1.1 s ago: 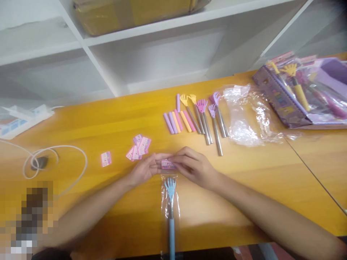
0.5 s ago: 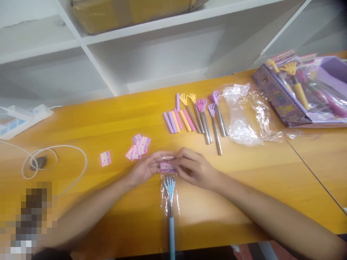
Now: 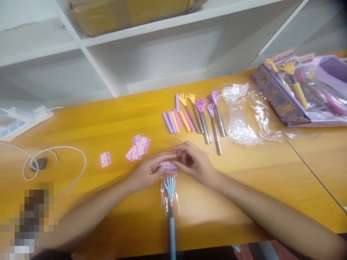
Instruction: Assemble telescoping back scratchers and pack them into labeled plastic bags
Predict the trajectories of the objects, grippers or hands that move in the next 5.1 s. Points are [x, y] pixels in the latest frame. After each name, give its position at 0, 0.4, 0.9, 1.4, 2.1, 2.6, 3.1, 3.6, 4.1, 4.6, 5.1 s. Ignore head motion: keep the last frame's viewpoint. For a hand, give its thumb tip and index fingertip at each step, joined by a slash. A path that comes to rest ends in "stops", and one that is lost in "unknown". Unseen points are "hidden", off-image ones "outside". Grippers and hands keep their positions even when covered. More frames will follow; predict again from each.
blue back scratcher in labeled bag: [171, 211] [174, 204] [172, 194] [168, 202] [174, 206] [178, 198] [187, 176] [316, 70] [309, 78] [301, 86] [301, 86]
left hand: [167, 166]/[177, 155] [171, 172]/[172, 150] [172, 171]/[174, 157] [167, 161]/[170, 163] [167, 165]/[171, 171] [166, 162]/[169, 166] [158, 153]/[164, 151] [160, 162]/[168, 157] [161, 163]/[169, 162] [162, 164]/[169, 164] [163, 165]/[170, 164]
right hand: [173, 161]/[172, 150] [178, 157]/[174, 158] [180, 159]/[172, 161] [176, 168]/[172, 170] [173, 166]/[169, 140] [180, 159]/[172, 137] [189, 185]/[188, 173] [310, 82]/[321, 80] unknown

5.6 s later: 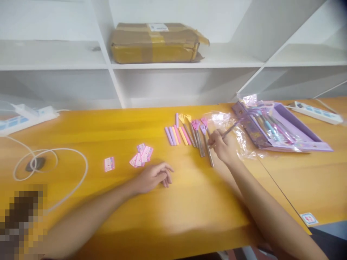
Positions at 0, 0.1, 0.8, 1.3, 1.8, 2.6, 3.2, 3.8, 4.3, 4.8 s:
purple claw telescoping rod: [232, 128] [207, 125] [179, 104] [178, 160] [195, 151] [211, 154] [231, 163] [211, 159] [208, 158] [211, 165]
purple handle grip: [177, 120] [177, 120] [179, 114] [169, 174] [164, 170] [166, 170] [169, 176] [165, 174] [165, 174] [167, 180]
left hand: [169, 172]/[173, 173] [169, 173]/[173, 174] [169, 171]/[171, 171] [168, 167]/[171, 168] [167, 166]/[169, 171] [170, 171]/[172, 173] [169, 177]/[174, 174] [168, 177]/[173, 175] [170, 174]/[173, 175] [174, 179]/[175, 183]
right hand: [214, 130]/[209, 140] [201, 126]/[200, 134] [177, 112]/[180, 115] [169, 176]/[170, 178] [185, 159]/[180, 170] [202, 154]/[195, 161] [211, 162]/[203, 168] [199, 162]/[193, 167] [197, 161]/[192, 166] [196, 169]/[192, 174]

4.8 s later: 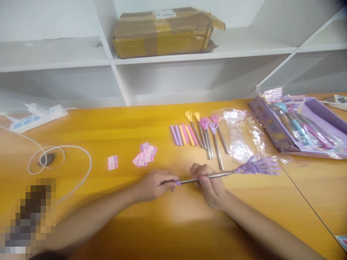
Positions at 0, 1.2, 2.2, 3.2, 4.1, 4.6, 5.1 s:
purple claw telescoping rod: [220, 175] [199, 158] [190, 166] [184, 176] [184, 179] stops
purple handle grip: [169, 183] [159, 166] [155, 171] [157, 178] [158, 180] stops
left hand: [177, 183]/[178, 187] [163, 167]/[168, 165] [148, 172]/[153, 170] [151, 178]/[155, 177] [151, 181]/[157, 181] stops
right hand: [202, 175]/[197, 180] [219, 144]/[216, 146] [210, 157]/[204, 163] [199, 169]/[194, 177] [198, 172]/[193, 179] stops

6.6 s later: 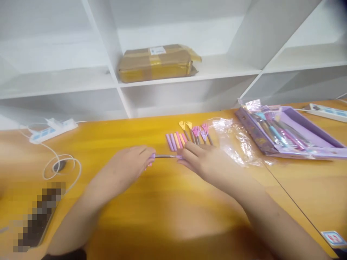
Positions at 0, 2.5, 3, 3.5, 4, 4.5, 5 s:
purple claw telescoping rod: [170, 157] [189, 108] [190, 110] [190, 109] [184, 113] [170, 146] [169, 144]
purple handle grip: [144, 156] [69, 115] [71, 118] [75, 118] [83, 121] [142, 145] [141, 141]
left hand: [153, 160]/[154, 160] [97, 115]/[76, 122] [97, 117]/[72, 126] [101, 119]/[78, 128] [109, 121]/[94, 125] [159, 144]/[146, 147] [159, 143]/[147, 144]

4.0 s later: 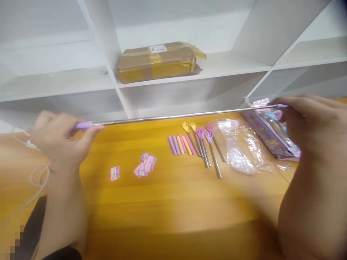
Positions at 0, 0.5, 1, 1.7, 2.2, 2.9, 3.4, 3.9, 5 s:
purple claw telescoping rod: [187, 116] [173, 152] [172, 151] [170, 148] [175, 120] [186, 115] [172, 124] [188, 129] [167, 150]
purple handle grip: [75, 126] [142, 151] [140, 147] [130, 144] [21, 131] [38, 126] [85, 128] [86, 136] [136, 148]
left hand: [105, 126]/[88, 130] [161, 150]/[146, 154] [160, 150]/[147, 150] [152, 146]/[137, 146] [52, 131]/[44, 131] [71, 128]/[55, 128] [111, 131]/[96, 132] [119, 135]/[117, 136] [162, 152]/[164, 149]
right hand: [276, 105]/[267, 105] [197, 149]/[186, 148] [189, 152]/[182, 151] [200, 148]/[189, 147] [318, 100]/[288, 107] [313, 104]/[308, 106] [244, 124]/[237, 124] [263, 125]/[253, 123] [180, 154]/[179, 154]

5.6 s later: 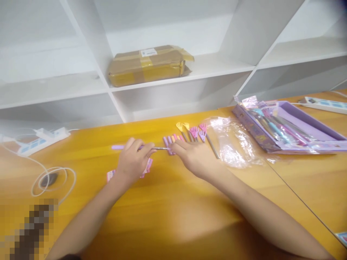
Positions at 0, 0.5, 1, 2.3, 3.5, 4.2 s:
purple claw telescoping rod: [157, 148] [169, 115] [170, 117] [173, 166] [180, 161] hidden
purple handle grip: [125, 147] [72, 129] [75, 129] [157, 178] [177, 192] hidden
clear plastic bag: hidden hidden hidden hidden [244, 141] [191, 158]
left hand: [154, 149]/[153, 148] [94, 128]/[94, 127] [100, 127]/[100, 127] [172, 184]/[171, 180] [182, 182]/[177, 186] unknown
right hand: [180, 149]/[171, 150] [266, 101]/[253, 102] [250, 106]/[249, 105] [182, 158]/[175, 157] [245, 144]/[253, 143] [188, 175]/[185, 170]

